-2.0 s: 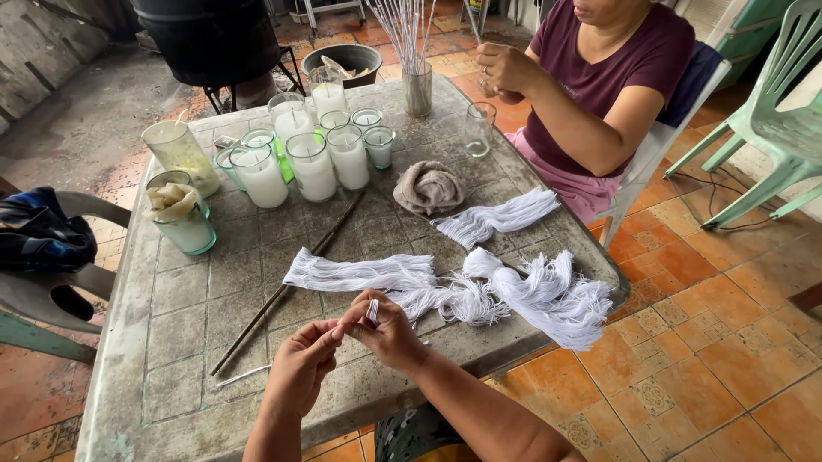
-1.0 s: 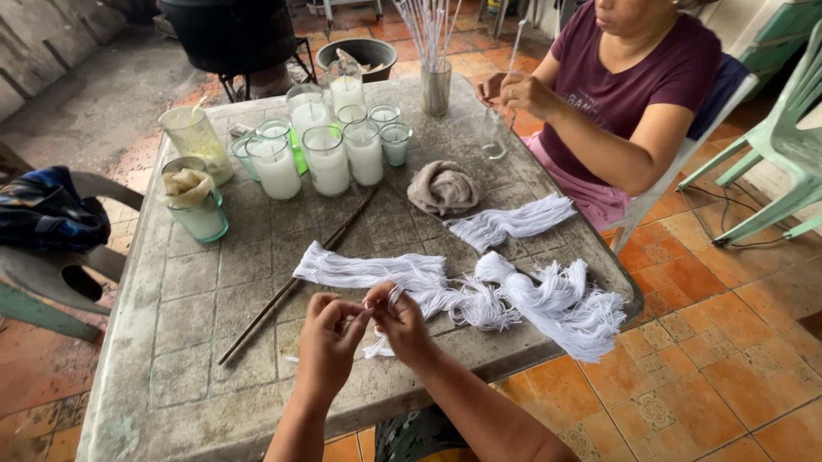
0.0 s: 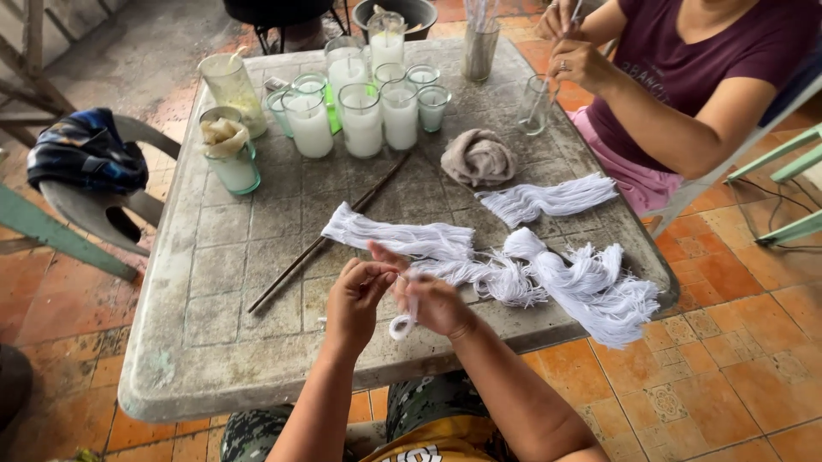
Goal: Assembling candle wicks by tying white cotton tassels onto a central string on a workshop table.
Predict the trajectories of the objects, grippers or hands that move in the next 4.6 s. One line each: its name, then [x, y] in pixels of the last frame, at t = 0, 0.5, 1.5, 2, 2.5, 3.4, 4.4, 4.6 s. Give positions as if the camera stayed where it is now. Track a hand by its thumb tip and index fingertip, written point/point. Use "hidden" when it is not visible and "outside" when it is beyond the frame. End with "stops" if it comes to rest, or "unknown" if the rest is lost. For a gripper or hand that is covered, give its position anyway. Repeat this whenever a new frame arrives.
thin white wick string: [398, 273] [434, 276] [358, 266] [246, 357] [358, 305] [360, 309] [346, 325] [288, 330]
small white cotton strand bundle: [407, 312] [464, 258] [456, 269] [435, 316] [417, 311] [425, 310] [420, 297] [411, 300]
left hand: [390, 270]/[393, 267] [404, 290]/[403, 289] [289, 263]/[298, 267] [310, 276]/[316, 281] [163, 300]/[166, 300] [307, 339]/[302, 340] [320, 294]/[325, 281] [375, 303]/[373, 279]
right hand: [407, 287]/[406, 303] [504, 219]/[462, 207] [435, 273]/[429, 266] [352, 303]/[346, 288] [405, 264]/[405, 270] [425, 254]/[423, 260] [380, 295]/[382, 297] [364, 301]/[361, 298]

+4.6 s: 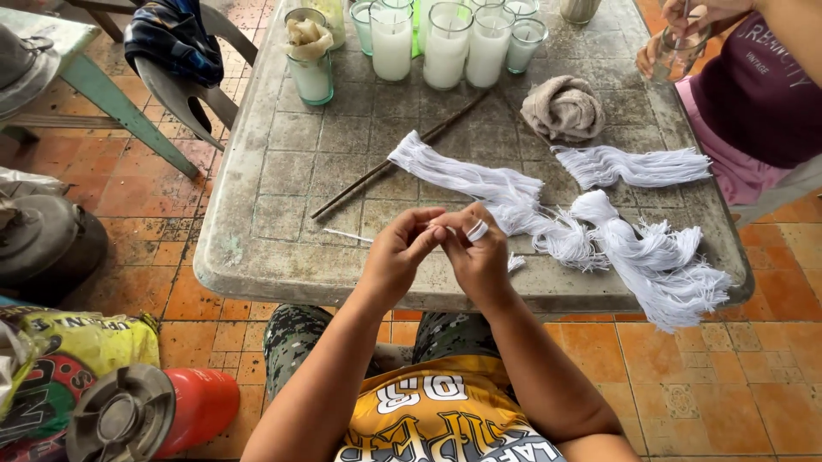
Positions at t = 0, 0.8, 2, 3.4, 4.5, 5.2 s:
thin white wick string: [357, 237] [422, 198] [408, 176] [541, 186] [285, 208] [412, 203]
small white cotton strand bundle: [480, 234] [458, 244] [455, 155] [723, 161] [543, 183] [457, 212]
left hand: [445, 229]/[444, 207] [419, 199]/[414, 193] [416, 164]/[414, 162] [438, 186]/[439, 179] [175, 134]/[182, 128] [389, 188]/[391, 185]
right hand: [434, 225]/[431, 222] [432, 201]/[431, 202] [426, 151]/[426, 160] [695, 120]/[773, 104] [517, 168]/[515, 161] [425, 216]/[424, 216]

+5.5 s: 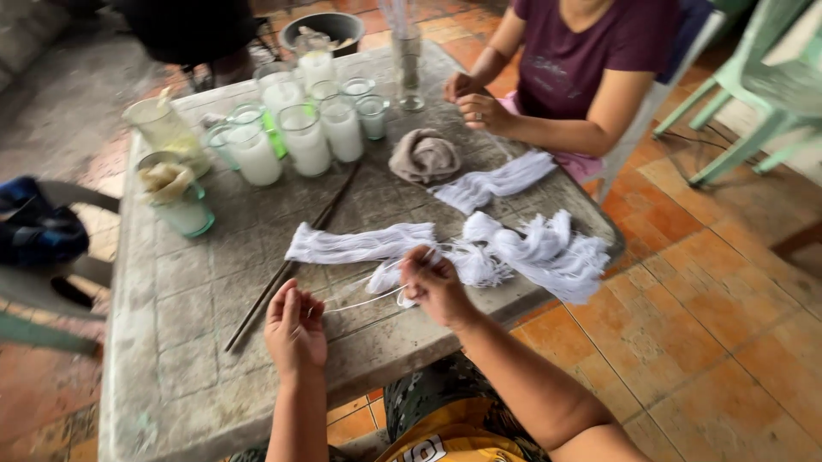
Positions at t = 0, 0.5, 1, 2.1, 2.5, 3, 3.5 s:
thin white wick string: [363, 300] [676, 277] [749, 297] [327, 307] [327, 304] [331, 305] [317, 291]
small white cotton strand bundle: [414, 282] [707, 304] [640, 274] [375, 321] [377, 324] [378, 327] [396, 306]
left hand: [291, 293]/[291, 283] [298, 291]/[297, 284] [327, 291]/[328, 284] [243, 341]/[243, 334] [269, 333]/[268, 330] [269, 343]/[266, 345] [249, 332]/[248, 322]
right hand: [407, 265]/[407, 265] [763, 253]/[770, 260] [610, 279]/[604, 288] [396, 248]/[397, 248] [401, 248]/[397, 246] [401, 248]/[396, 246] [397, 246]/[403, 246]

